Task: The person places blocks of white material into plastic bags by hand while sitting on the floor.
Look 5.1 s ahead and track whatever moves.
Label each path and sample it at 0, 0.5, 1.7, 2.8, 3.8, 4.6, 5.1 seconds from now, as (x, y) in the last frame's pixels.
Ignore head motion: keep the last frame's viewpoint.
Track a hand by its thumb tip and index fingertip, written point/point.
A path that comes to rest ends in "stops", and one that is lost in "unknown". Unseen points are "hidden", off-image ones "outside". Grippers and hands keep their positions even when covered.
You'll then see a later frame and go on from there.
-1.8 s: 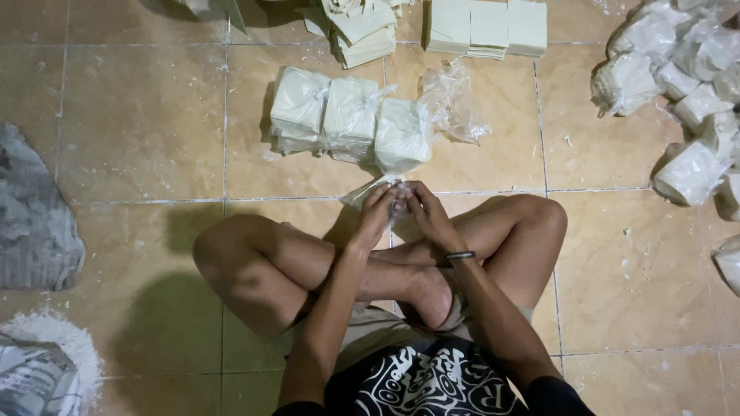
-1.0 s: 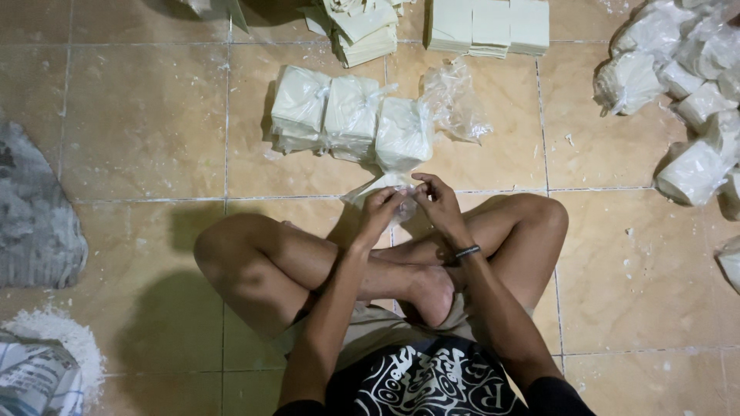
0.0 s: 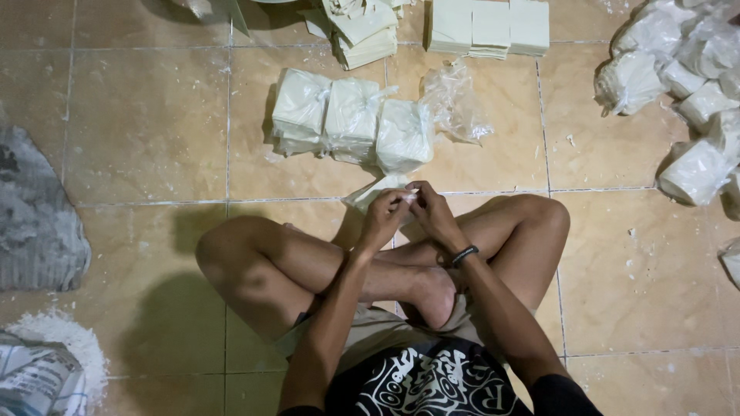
left hand: (406, 197)/(412, 195) (398, 194)/(405, 186) (401, 199)/(406, 193) (410, 242)/(399, 243) (407, 198)/(415, 196) stops
right hand: (410, 204)/(409, 189) (406, 204)/(409, 196) (413, 199)/(411, 198) (421, 188)/(421, 186) (423, 201)/(423, 200) (414, 200)/(415, 194) (431, 207)/(428, 211)

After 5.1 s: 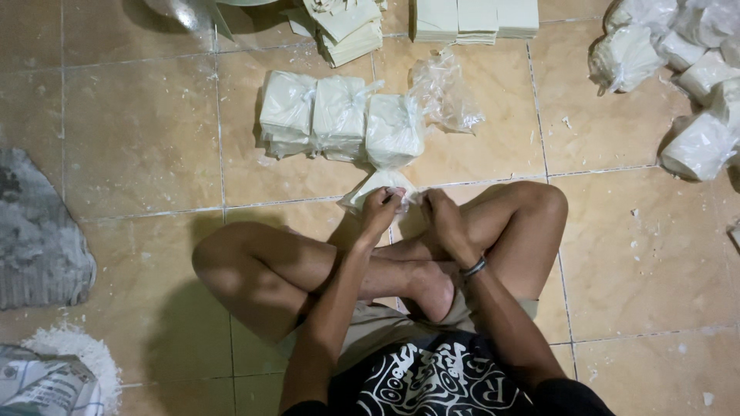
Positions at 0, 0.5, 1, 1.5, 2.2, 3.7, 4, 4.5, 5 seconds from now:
left hand: (401, 194)/(404, 193) (399, 194)/(402, 190) (398, 194)/(402, 190) (398, 196)/(401, 190) (436, 224)/(392, 180) (408, 203)/(398, 208) (401, 212)/(396, 211) (389, 192)/(365, 184) (398, 195)/(371, 195)
right hand: (424, 201)/(422, 205) (404, 205)/(414, 199) (405, 195)/(410, 200) (407, 202)/(409, 202) (407, 202)/(405, 208) (404, 204)/(403, 204) (412, 201)/(414, 196) (400, 198)/(405, 205) (389, 199)/(409, 209)

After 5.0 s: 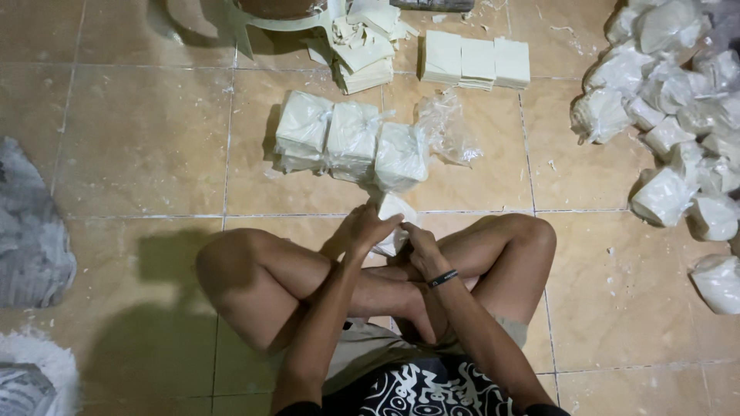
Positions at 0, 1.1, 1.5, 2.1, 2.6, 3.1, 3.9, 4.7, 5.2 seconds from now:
bagged block of white sheets: (393, 222) (391, 210) (329, 125) (302, 100) (302, 101) stops
clear plastic bag: (446, 128) (446, 128) (446, 128) (446, 128) (446, 128) (446, 128) (446, 128) (441, 199) (439, 193)
left hand: (407, 214)/(378, 213) (395, 203)/(380, 210) (319, 117)/(302, 113) (293, 91)/(276, 94) (295, 88)/(283, 98) (295, 91)/(269, 88) (417, 192)/(414, 168) (427, 174)/(435, 175) (430, 176)/(413, 163)
right hand: (396, 218)/(411, 230) (378, 203)/(401, 196) (338, 133)/(348, 131) (305, 101)/(327, 100) (314, 105)/(328, 109) (331, 103)/(336, 96) (473, 166)/(474, 153) (507, 184)/(518, 162) (475, 198)/(475, 192)

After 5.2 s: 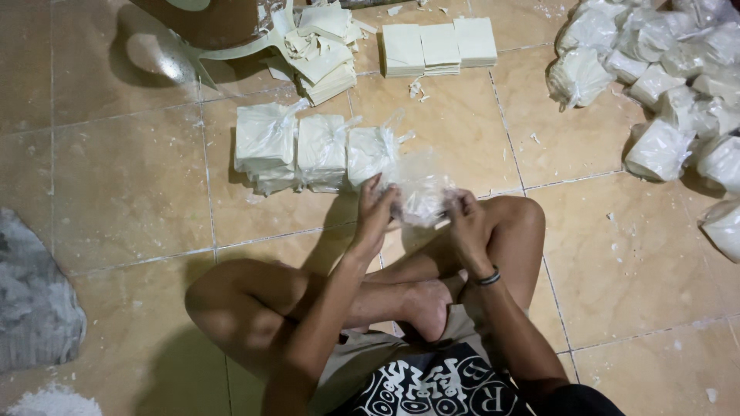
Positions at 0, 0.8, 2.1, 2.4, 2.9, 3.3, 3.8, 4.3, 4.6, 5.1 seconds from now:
clear plastic bag: (421, 194) (426, 227) (397, 220) (414, 211) stops
stack of white square sheets: (402, 49) (402, 49) (402, 49) (402, 49) (403, 49) (403, 49) (408, 45) (413, 37) (413, 26) (469, 146)
left hand: (396, 185)/(380, 173) (444, 236)/(421, 198) (388, 216)/(366, 177) (397, 126)/(385, 110) (411, 63)/(375, 69) (409, 47)/(380, 65) (411, 32)/(393, 59) (421, 21)/(405, 43) (427, 10)/(393, 7) (471, 147)/(454, 132)
right hand: (446, 198)/(446, 192) (423, 200)/(419, 203) (433, 176)/(428, 179) (443, 132)/(437, 136) (435, 128)/(430, 130) (426, 130)/(424, 131) (432, 121)/(429, 123) (431, 121)/(428, 125) (432, 126)/(430, 128) (485, 132)/(462, 138)

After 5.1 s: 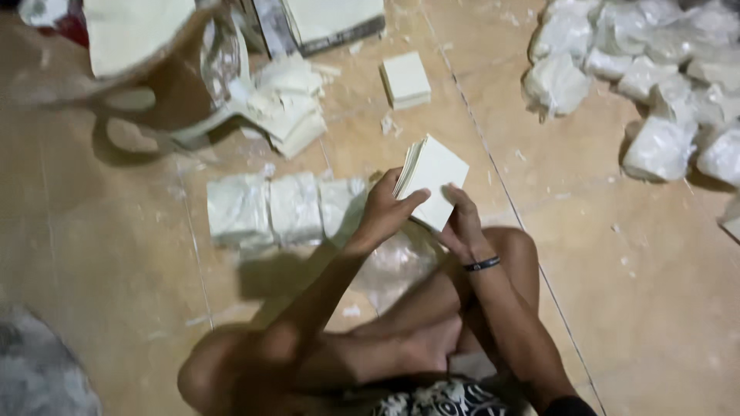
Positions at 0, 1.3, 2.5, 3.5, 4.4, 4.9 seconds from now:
clear plastic bag: (400, 260) (400, 260) (346, 265) (324, 276) (327, 276) (346, 280)
stack of white square sheets: (432, 181) (441, 264) (395, 287) (384, 270) (374, 273) (376, 274)
left hand: (428, 193)/(412, 173) (438, 261)/(411, 247) (350, 266)/(353, 266) (346, 302)/(348, 303) (361, 307)/(360, 305) (394, 330)/(386, 328)
right hand: (444, 169)/(422, 177) (432, 258)/(434, 229) (392, 277)/(388, 279) (390, 259)/(378, 269) (365, 268)/(382, 261) (367, 267)/(384, 251)

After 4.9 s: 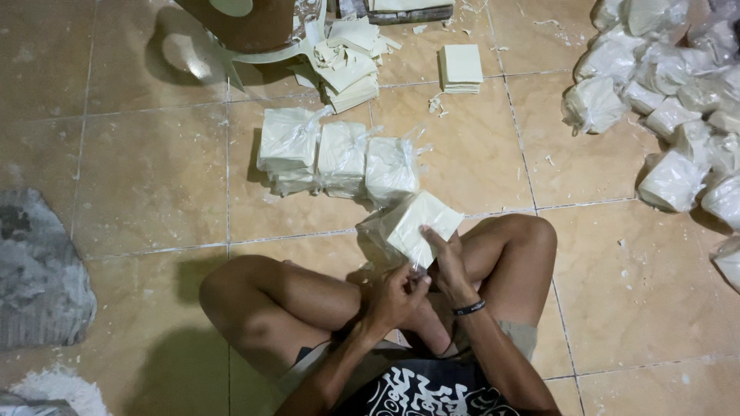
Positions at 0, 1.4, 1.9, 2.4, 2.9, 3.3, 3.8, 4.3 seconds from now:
clear plastic bag: (391, 231) (381, 260) (395, 273) (403, 271) (395, 273) (399, 266) (403, 268) (428, 224)
stack of white square sheets: (422, 229) (399, 263) (398, 267) (407, 264) (398, 266) (403, 260) (404, 261) (432, 226)
left hand: (431, 281)/(422, 279) (420, 234)/(415, 213) (411, 229)/(408, 232) (426, 236)/(407, 209) (405, 220)/(408, 223) (403, 230)/(395, 228) (402, 226)/(400, 229) (439, 273)/(407, 254)
right hand: (414, 222)/(428, 215) (403, 264)/(394, 256) (392, 266)/(392, 245) (400, 260)/(401, 250) (393, 267)/(396, 249) (401, 262)/(403, 239) (400, 261)/(401, 241) (428, 223)/(426, 224)

